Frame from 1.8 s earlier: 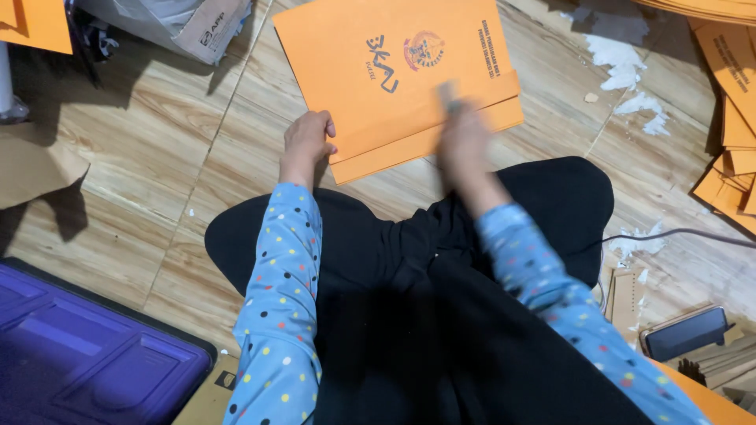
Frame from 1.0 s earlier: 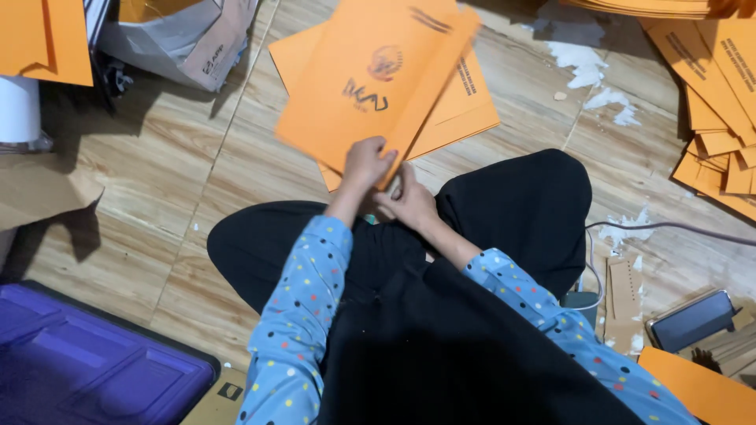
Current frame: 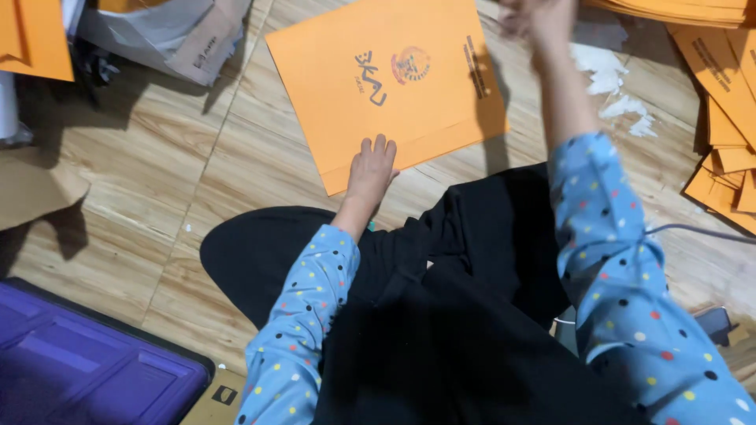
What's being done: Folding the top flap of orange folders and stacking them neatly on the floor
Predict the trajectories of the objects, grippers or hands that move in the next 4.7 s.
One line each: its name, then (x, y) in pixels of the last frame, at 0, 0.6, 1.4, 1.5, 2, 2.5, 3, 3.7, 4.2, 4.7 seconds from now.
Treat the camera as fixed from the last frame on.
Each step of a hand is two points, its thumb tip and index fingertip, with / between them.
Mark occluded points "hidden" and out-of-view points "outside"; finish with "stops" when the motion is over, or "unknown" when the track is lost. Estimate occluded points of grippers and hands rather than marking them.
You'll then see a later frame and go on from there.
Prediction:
orange printed folder: (387, 85) (395, 86) (384, 69) (385, 69) (383, 67) (389, 86) (390, 82) (384, 70) stops
left hand: (397, 172)/(392, 143) (384, 155)/(385, 158) (369, 157)/(355, 138) (355, 162)/(339, 145) (347, 164)/(343, 158) (348, 162)/(349, 165) (349, 159)/(347, 160) (355, 158)/(346, 145) (360, 157)/(343, 141) (336, 165)/(325, 145)

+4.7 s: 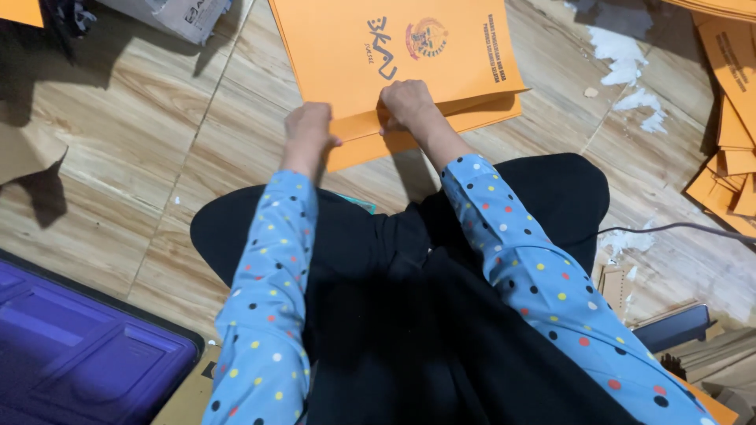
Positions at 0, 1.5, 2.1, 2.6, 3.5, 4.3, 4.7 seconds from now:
small teal lighter: (360, 204) (360, 204) (360, 204) (360, 204) hidden (411, 113) (321, 164)
left hand: (340, 144)/(329, 121) (391, 130)/(381, 105) (336, 146)/(320, 105) (333, 148)/(314, 117) (337, 135)/(331, 124) (332, 128)/(327, 125) (332, 126)/(328, 125)
right hand: (389, 128)/(390, 104) (439, 115)/(437, 93) (493, 99)/(495, 71) (514, 89)/(524, 66) (365, 197)/(364, 189) (410, 131)/(414, 121) (334, 177)/(328, 166)

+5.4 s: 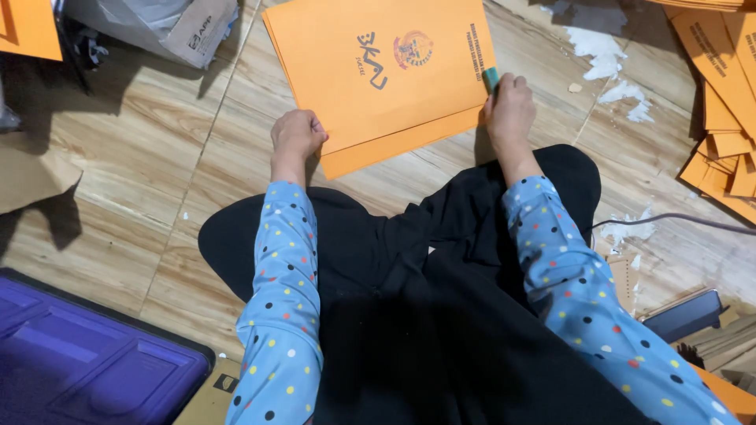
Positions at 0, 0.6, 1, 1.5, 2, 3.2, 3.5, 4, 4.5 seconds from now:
orange printed folder: (387, 65) (393, 63) (389, 71) outside hidden hidden hidden hidden hidden
small teal lighter: (491, 81) (424, 174) (415, 182) (404, 192) stops
left hand: (324, 135)/(320, 136) (373, 150)/(364, 144) (445, 134)/(436, 143) (403, 149)/(375, 112) (390, 147)/(388, 121) (396, 151)/(386, 127) (401, 152)/(386, 125) (401, 155)/(387, 124) (388, 142)/(384, 123)
right hand: (493, 97)/(501, 89) (438, 177)/(441, 155) (427, 180)/(422, 169) (482, 48)/(493, 28) (467, 59)/(465, 60) (484, 97)/(492, 94) (502, 100)/(503, 109) (505, 90)/(508, 90) (513, 81)/(513, 79)

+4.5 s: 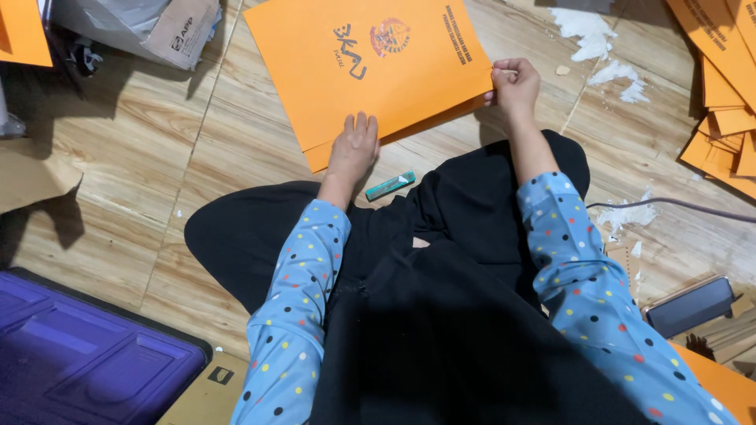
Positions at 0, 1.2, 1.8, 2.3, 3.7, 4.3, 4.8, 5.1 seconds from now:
orange printed folder: (367, 61) (360, 47) (357, 41) (359, 56) (348, 54) (346, 57) (317, 72) outside
small teal lighter: (390, 185) (390, 185) (390, 185) (381, 190) (387, 102) (358, 204) stops
left hand: (374, 137)/(370, 118) (368, 127)/(355, 108) (308, 150)/(288, 131) (309, 147)/(300, 125) (304, 135)/(299, 134) (354, 136)/(347, 121) (381, 116)/(377, 102) (362, 132)/(336, 99)
right hand: (495, 69)/(496, 67) (398, 113)/(399, 99) (474, 81)/(486, 58) (391, 180)/(390, 170) (399, 116)/(399, 109) (361, 182)/(373, 177) (417, 141)/(424, 118) outside

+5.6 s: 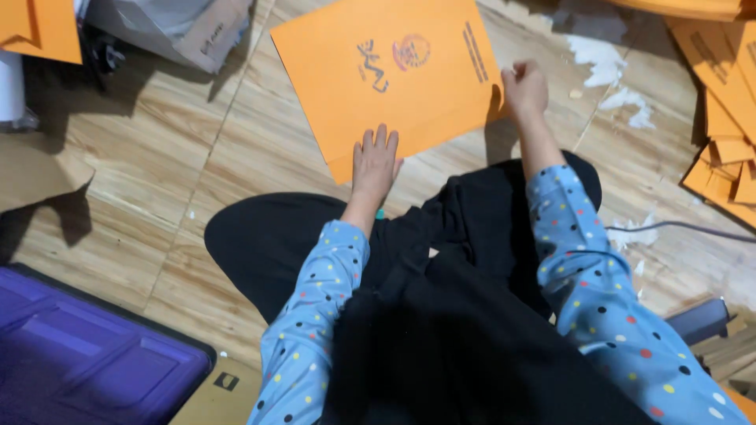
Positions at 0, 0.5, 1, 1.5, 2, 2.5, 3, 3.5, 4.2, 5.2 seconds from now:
small teal lighter: (380, 215) (380, 215) (380, 215) (380, 215) (380, 215) (380, 215) (380, 215) (361, 190) (333, 152) (490, 87)
left hand: (401, 162)/(393, 133) (404, 166)/(384, 137) (399, 162)/(383, 144) (381, 144)/(383, 150) (381, 147)/(373, 132) (345, 159)/(329, 140) (327, 165)/(309, 146) (318, 148)/(313, 148) (315, 148)/(313, 148) (324, 152)/(320, 153)
right hand: (509, 69)/(512, 70) (499, 104)/(509, 106) (506, 99)/(508, 102) (410, 148)/(416, 135) (411, 131)/(414, 123) (456, 115)/(455, 100) (491, 99)/(513, 68) (357, 215)/(353, 200) (348, 167)/(349, 156) (491, 104)/(498, 91)

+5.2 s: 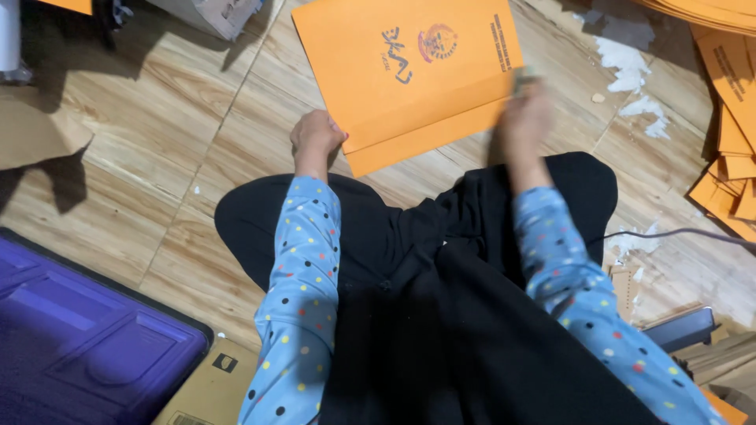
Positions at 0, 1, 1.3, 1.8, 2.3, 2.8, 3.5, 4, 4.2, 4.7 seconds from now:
orange printed folder: (409, 61) (390, 59) (393, 51) hidden hidden hidden hidden hidden hidden hidden
small teal lighter: (521, 81) (397, 205) stops
left hand: (342, 134)/(338, 135) (431, 134)/(425, 135) (419, 130)/(410, 116) (420, 148)/(407, 115) (419, 156)/(410, 126) (417, 157)/(405, 130) (393, 142)/(400, 135) (403, 137)/(404, 143) (399, 133)/(400, 139) (396, 140)/(384, 121)
right hand: (518, 100)/(525, 87) (417, 166)/(419, 157) (444, 153)/(447, 142) outside (531, 89)/(535, 102) (524, 98)/(531, 108) (528, 102)/(536, 95) (436, 136)/(438, 131) (437, 128)/(441, 127) (444, 120)/(438, 113)

